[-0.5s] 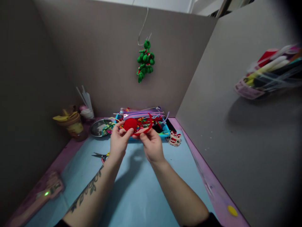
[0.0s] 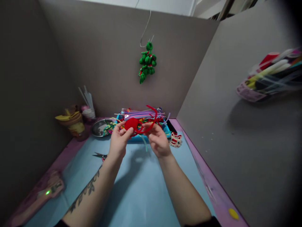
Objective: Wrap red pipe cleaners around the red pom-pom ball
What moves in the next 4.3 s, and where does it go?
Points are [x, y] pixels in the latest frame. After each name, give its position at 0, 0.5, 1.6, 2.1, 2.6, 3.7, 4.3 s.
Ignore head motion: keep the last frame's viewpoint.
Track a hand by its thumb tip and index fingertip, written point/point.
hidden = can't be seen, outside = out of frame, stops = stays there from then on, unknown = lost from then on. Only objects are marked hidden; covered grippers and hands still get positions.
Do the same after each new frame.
red pom-pom ball with red pipe cleaners: [133, 125] [138, 126] [140, 128] [142, 129] [138, 126] [141, 126] [138, 125]
left hand: [134, 128]/[126, 123] [140, 131]/[131, 124] [135, 129]/[132, 125] [140, 131]/[137, 125] [139, 134]/[131, 123] [131, 127]/[131, 125] [133, 129]/[132, 128]
right hand: [148, 133]/[148, 125] [142, 132]/[142, 134] [140, 133]/[142, 134] [146, 131]/[146, 135] [144, 129]/[144, 132] [148, 128]/[149, 128] [146, 129]/[146, 128]

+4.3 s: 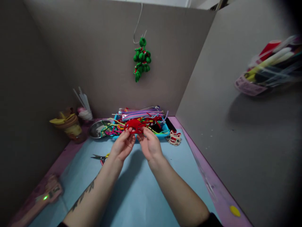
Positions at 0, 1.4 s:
red pom-pom ball with red pipe cleaners: [135, 125] [135, 136]
left hand: [130, 130]/[128, 129] [141, 147]/[138, 126]

